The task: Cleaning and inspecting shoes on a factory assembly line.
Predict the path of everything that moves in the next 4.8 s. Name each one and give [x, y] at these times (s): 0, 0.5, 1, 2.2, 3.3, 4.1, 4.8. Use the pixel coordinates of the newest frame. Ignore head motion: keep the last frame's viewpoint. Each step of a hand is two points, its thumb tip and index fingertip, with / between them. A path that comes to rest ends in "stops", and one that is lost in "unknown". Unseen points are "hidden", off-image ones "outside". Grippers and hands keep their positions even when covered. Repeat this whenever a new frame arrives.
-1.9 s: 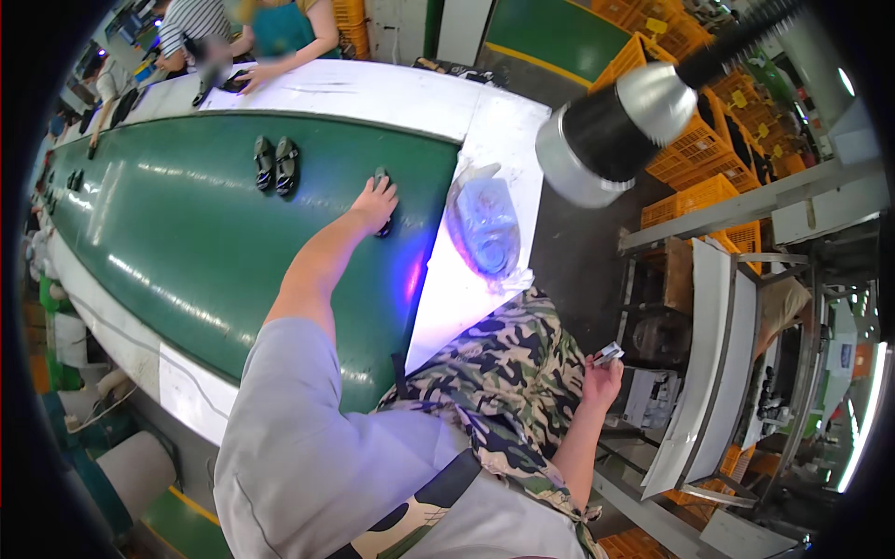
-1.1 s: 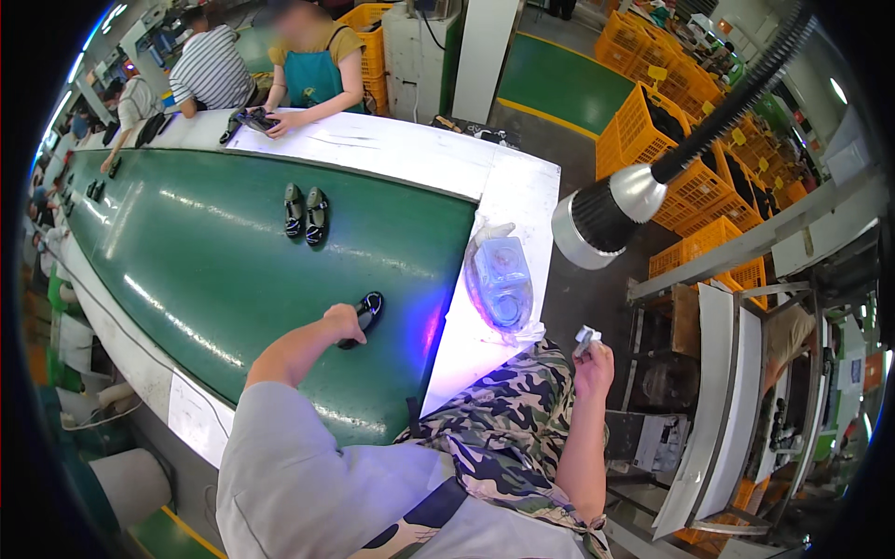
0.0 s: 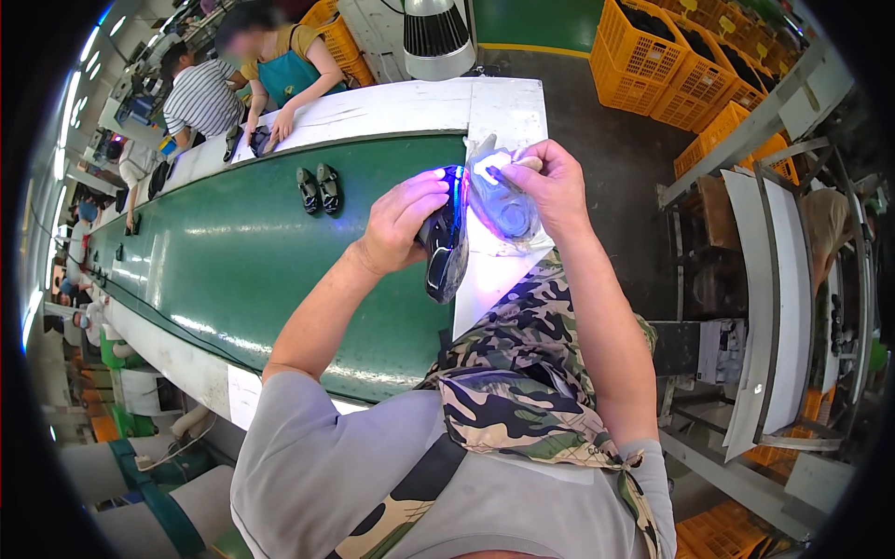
black patent shoe: [446, 233] [457, 249] [467, 238] [468, 231] [464, 248] [464, 231] [463, 244]
metal clip with white cleaning pad: [503, 168] [504, 177] [504, 204] [512, 193] [503, 205] [497, 226] [506, 234]
left hand: [444, 230]/[444, 197] [451, 240]/[460, 208] [457, 228]/[469, 200] [453, 267]/[463, 230] [463, 248]/[482, 234] [458, 218]/[469, 221] [449, 218]/[467, 224]
right hand: [507, 168]/[520, 165] [502, 175]/[517, 172] [506, 202]/[519, 197] [514, 191]/[524, 188] [505, 207]/[520, 204] [502, 231]/[513, 224] [515, 242]/[530, 237]

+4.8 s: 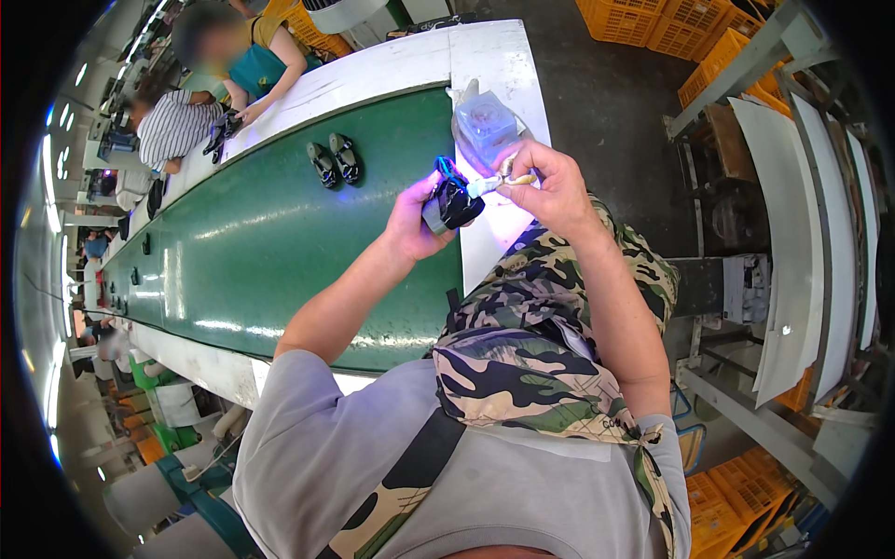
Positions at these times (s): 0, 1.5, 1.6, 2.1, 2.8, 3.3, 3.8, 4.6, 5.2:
black patent shoe: [452, 198] [617, 177] [666, 186] [850, 220] [853, 164] [857, 172] hidden hidden hidden
black patent shoe: [323, 165] [323, 165] [323, 165] [323, 165] [323, 165] [323, 165] [323, 165] [357, 168] [355, 254]
black patent shoe: [345, 158] [345, 158] [345, 158] [345, 158] [345, 158] [345, 158] [345, 158] [373, 168] [374, 248]
metal clip with white cleaning pad: [494, 182] [666, 210] [668, 225] [658, 234] [663, 232] [666, 235] [646, 211] [578, 165] [516, 166]
left hand: [435, 173]/[456, 176] [592, 156]/[608, 159] [639, 164]/[649, 171] [838, 200]/[832, 170] [844, 157]/[854, 127] [635, 203]/[651, 176] [377, 185]/[350, 176] [382, 168]/[372, 157] [362, 285]/[368, 275]
right hand: [506, 189]/[521, 182] [673, 217]/[676, 218] [672, 230]/[676, 230] [662, 237]/[664, 237] [665, 238]/[668, 239] [671, 242]/[674, 239] [659, 213]/[658, 213] [585, 165]/[592, 163] [520, 166]/[524, 162]

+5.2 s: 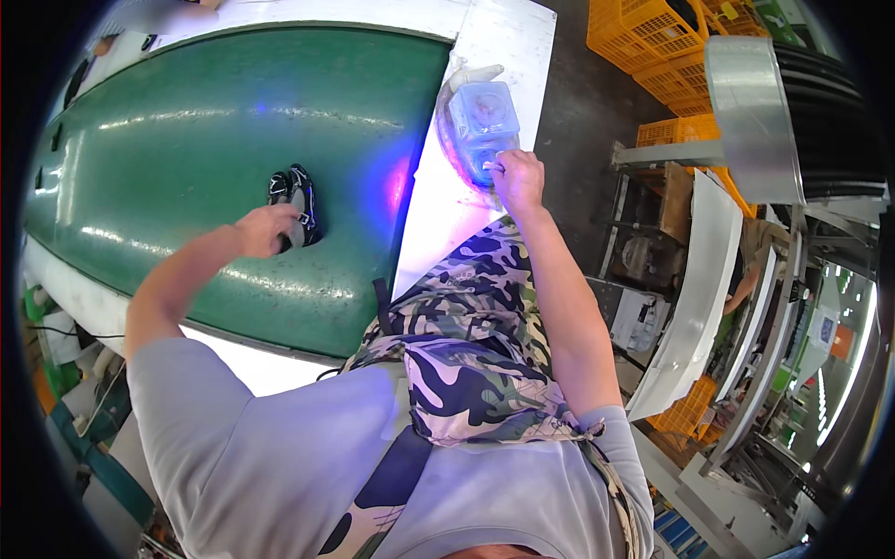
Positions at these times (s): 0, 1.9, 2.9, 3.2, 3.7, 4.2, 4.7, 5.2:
black patent shoe: [280, 204] [470, 235] [471, 198] [470, 190] [468, 209] [467, 220] [457, 228] [457, 206]
black patent shoe: [303, 203] [428, 379] stops
metal clip with white cleaning pad: [494, 166] [529, 143] [521, 176] [529, 175] [537, 165] [544, 161] [527, 171] [502, 189]
left hand: [279, 242]/[288, 231] [457, 193]/[474, 176] [440, 170]/[479, 147] [438, 175]/[472, 149] [431, 239]/[454, 186] [431, 249]/[460, 195] [449, 232]/[460, 201] [451, 192]/[463, 181]
right hand: [497, 168]/[504, 166] [531, 144]/[547, 144] [524, 176]/[541, 172] [532, 177]/[546, 175] [539, 165]/[553, 163] [547, 161]/[560, 164] [530, 170]/[544, 172] [503, 191]/[519, 190]

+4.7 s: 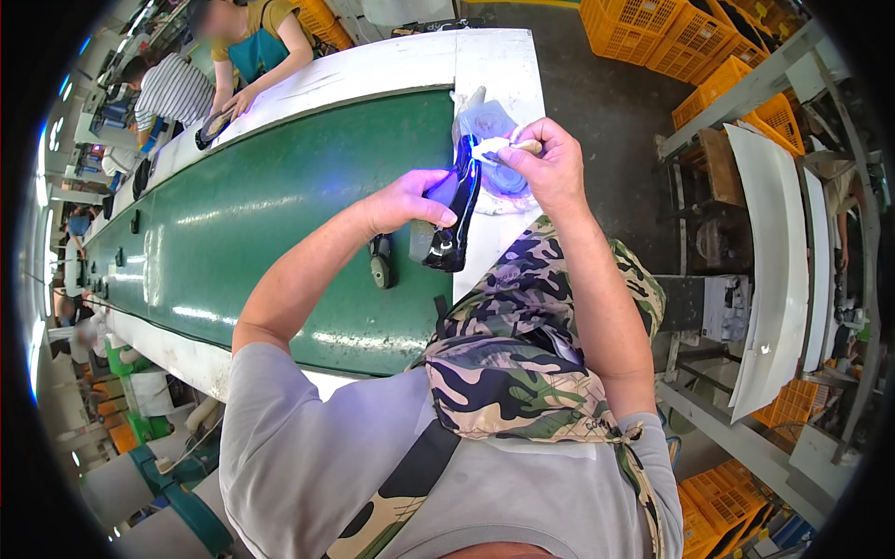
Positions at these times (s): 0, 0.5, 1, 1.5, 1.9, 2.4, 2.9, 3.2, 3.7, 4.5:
black patent shoe: [450, 210] [448, 194] [450, 190] [460, 197] [469, 203] [584, 176] [807, 325] [779, 410] [724, 388] hidden
metal clip with white cleaning pad: [501, 151] [486, 173] [493, 186] [512, 195] [534, 194] [634, 210] [651, 265] [644, 284] [642, 276] [639, 265]
left hand: [452, 219]/[465, 198] [446, 188]/[464, 183] [445, 172]/[462, 175] [448, 165]/[469, 172] [454, 175]/[486, 187] [574, 144]/[601, 157] [805, 344]/[811, 310] [761, 430]/[790, 388] [690, 417]/[742, 363] unknown
right hand: [503, 149]/[516, 147] [487, 174]/[502, 170] [495, 188]/[509, 182] [518, 202]/[537, 197] [538, 206]/[559, 203] [631, 218]/[643, 223] [654, 269]/[657, 272] [662, 282]/[669, 272] [619, 258]/[625, 252] [644, 270]/[648, 270]

